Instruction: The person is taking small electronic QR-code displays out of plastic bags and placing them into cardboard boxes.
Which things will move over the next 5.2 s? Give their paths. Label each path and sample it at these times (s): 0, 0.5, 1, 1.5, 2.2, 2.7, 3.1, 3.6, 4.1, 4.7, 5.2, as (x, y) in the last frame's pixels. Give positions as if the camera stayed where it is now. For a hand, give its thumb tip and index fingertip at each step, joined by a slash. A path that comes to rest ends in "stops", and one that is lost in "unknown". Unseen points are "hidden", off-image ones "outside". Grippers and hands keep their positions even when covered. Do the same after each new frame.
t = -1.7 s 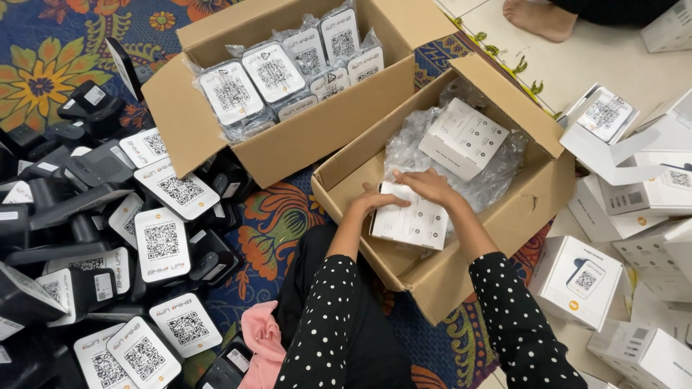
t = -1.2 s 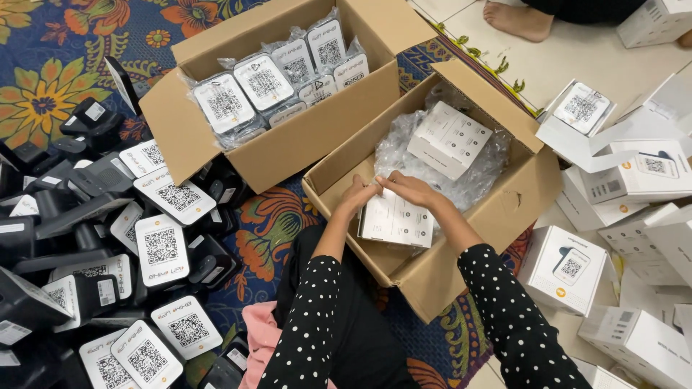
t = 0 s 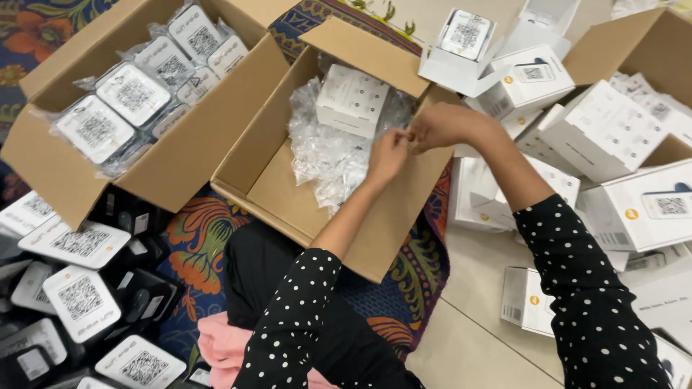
clear plastic bag: hidden (346, 196) (311, 178) (223, 205) (112, 374) outside outside outside outside (96, 379) (85, 380)
left hand: (405, 137)/(406, 135) (321, 175)/(310, 177) (298, 170)/(292, 135) (197, 213)/(188, 181) outside/(89, 369) outside outside outside outside outside outside
right hand: (420, 157)/(416, 138) (339, 208)/(339, 190) (291, 146)/(297, 143) (181, 159)/(190, 171) (198, 358)/(179, 351) (140, 345)/(151, 353) (135, 366)/(151, 359) (125, 345)/(154, 344) (93, 374)/(76, 363) (95, 363)/(90, 356) (109, 336)/(96, 312)

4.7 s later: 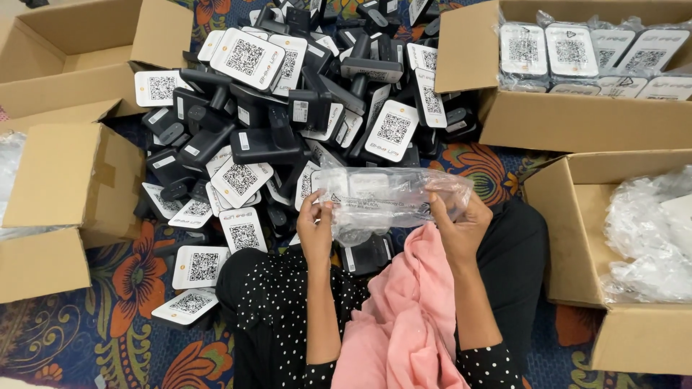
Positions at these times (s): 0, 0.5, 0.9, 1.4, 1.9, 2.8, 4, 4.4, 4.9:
clear plastic bag: (389, 197) (386, 191) (372, 187) (303, 204) (303, 209) (320, 203) (311, 161) (317, 156) (312, 134)
black and white QR-code display: (367, 255) (367, 255) (367, 255) (367, 255) (364, 256) (375, 261) (382, 177) (441, 164) (387, 184)
left hand: (330, 202)/(325, 189) (321, 199)/(303, 190) (417, 213)/(405, 190) (341, 218)/(350, 208) (331, 222)/(339, 210) (355, 223)/(355, 214) (387, 204)/(389, 189) (360, 164)/(369, 140) (346, 152)/(385, 127)
right hand: (431, 194)/(435, 188) (438, 187)/(429, 164) (427, 201)/(415, 171) (388, 214)/(383, 224) (365, 271)/(384, 235) (388, 277)/(378, 238) (399, 203)/(387, 195) (455, 193)/(440, 183) (410, 200)/(402, 188)

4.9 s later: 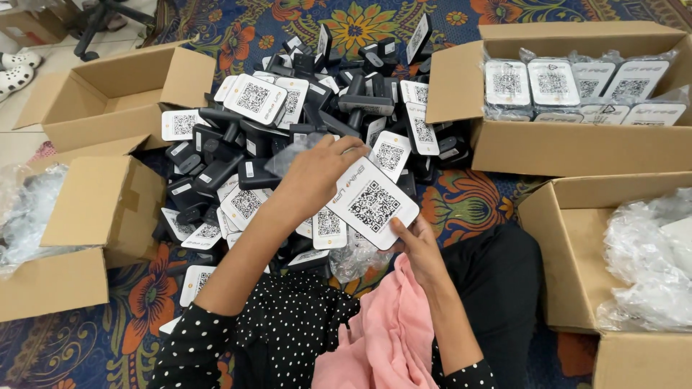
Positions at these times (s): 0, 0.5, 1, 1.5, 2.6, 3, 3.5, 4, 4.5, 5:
clear plastic bag: (301, 157) (351, 164) (380, 193) (376, 216) (333, 221) (313, 206) (371, 161) (515, 100) (621, 45) (605, 55)
black and white QR-code display: (370, 201) (400, 197) (381, 195) (376, 219) (330, 231) (311, 214) (371, 162) (515, 100) (622, 44) (606, 54)
left hand: (332, 172)/(366, 150) (345, 201)/(374, 171) (398, 248)/(423, 219) (373, 221)/(389, 182) (350, 204)/(342, 180) (326, 180)/(339, 176) (352, 142)/(365, 143) (480, 105)/(487, 110) (591, 69)/(579, 50) (575, 86)/(579, 65)
right hand: (395, 217)/(390, 208) (417, 212)/(410, 207) (406, 226)/(402, 214) (387, 227)/(385, 218) (366, 159)/(358, 168) (356, 170)/(357, 135) (385, 156)/(391, 150) (513, 116)/(520, 104) (636, 51)/(637, 39) (617, 72)/(617, 67)

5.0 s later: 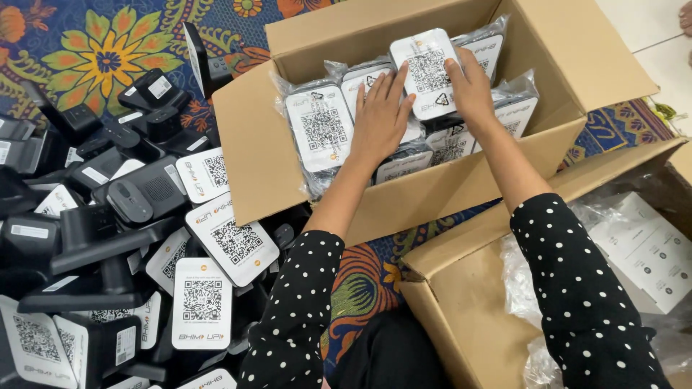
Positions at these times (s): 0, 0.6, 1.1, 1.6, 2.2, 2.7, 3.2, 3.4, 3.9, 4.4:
clear plastic bag: (428, 73) (429, 72) (437, 87) (413, 105) (369, 320) stops
black and white QR-code display: (428, 73) (429, 72) (437, 87) (413, 105) (369, 320) stops
clear plastic bag: outside outside outside outside outside (264, 383) outside outside outside outside
left hand: (411, 96)/(405, 63) (400, 81)/(399, 78) (427, 79)/(410, 79) (419, 128)/(411, 97) (189, 351)/(184, 337) outside outside outside outside outside
right hand: (450, 61)/(448, 51) (437, 107)/(443, 71) (426, 89)/(457, 43) (429, 96)/(433, 85) (248, 337)/(255, 316) (260, 374)/(269, 350) outside outside outside outside

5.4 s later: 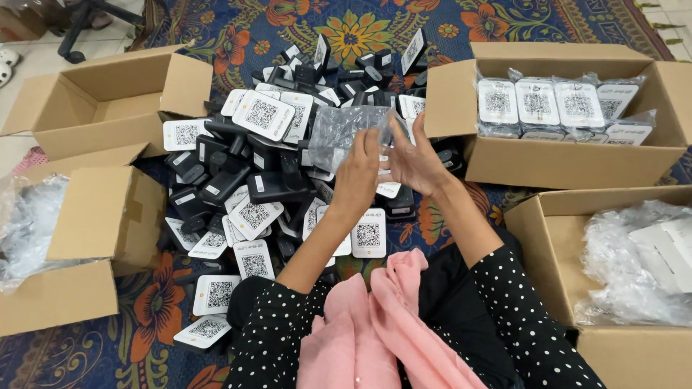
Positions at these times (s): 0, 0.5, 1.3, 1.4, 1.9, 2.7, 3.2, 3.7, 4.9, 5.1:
clear plastic bag: (348, 137) (338, 145) (342, 120) (346, 119) (308, 119) (329, 127) (348, 132) (370, 121) (378, 136) (381, 143)
black and white QR-code display: (369, 233) (370, 228) (422, 147) (427, 134) (358, 122) (384, 132) (343, 131) (355, 130) (379, 151) (386, 162)
left hand: (381, 162)/(374, 129) (345, 175)/(359, 170) (328, 123)/(349, 90) (335, 126)/(359, 84) (312, 106)/(343, 64) (360, 134)/(375, 94) (412, 159)/(431, 118) (366, 112)/(382, 67) (378, 102)/(382, 100) (365, 105)/(372, 118)
right hand: (425, 112)/(381, 111) (379, 236)/(387, 236) (462, 139)/(441, 130) (467, 127)/(441, 120) (395, 120)/(382, 116) (412, 125)/(399, 130) (370, 153)/(378, 128) (385, 110)/(379, 113) (391, 115)/(399, 72) (389, 108)/(388, 83)

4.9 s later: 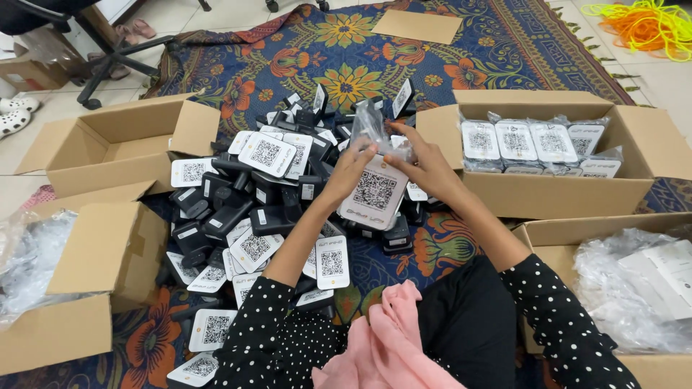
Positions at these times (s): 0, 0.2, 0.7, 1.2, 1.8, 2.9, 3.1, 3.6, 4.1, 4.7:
clear plastic bag: (374, 178) (377, 184) (370, 200) (361, 186) (485, 166) (605, 154) (601, 152) (617, 151) stops
black and white QR-code display: (374, 191) (381, 201) (370, 213) (361, 187) (485, 166) (605, 154) (601, 152) (617, 151) stops
clear plastic bag: hidden hidden hidden hidden hidden hidden hidden hidden (618, 302) (565, 226)
left hand: (373, 148)/(377, 147) (362, 150)/(369, 162) (370, 171)/(374, 180) (361, 159)/(342, 131) (493, 147)/(492, 127) (603, 163)/(589, 147) (598, 166)/(597, 148) (622, 190)/(628, 183) (584, 296)/(588, 281) (548, 197)/(546, 196)
right hand: (385, 160)/(391, 124) (383, 154)/(382, 133) (366, 154)/(365, 155) (387, 142)/(379, 144) (493, 160)/(487, 156) (623, 160)/(631, 156) (622, 158)/(630, 146) (628, 191)/(643, 175) (609, 310)/(619, 274) (601, 179)/(587, 179)

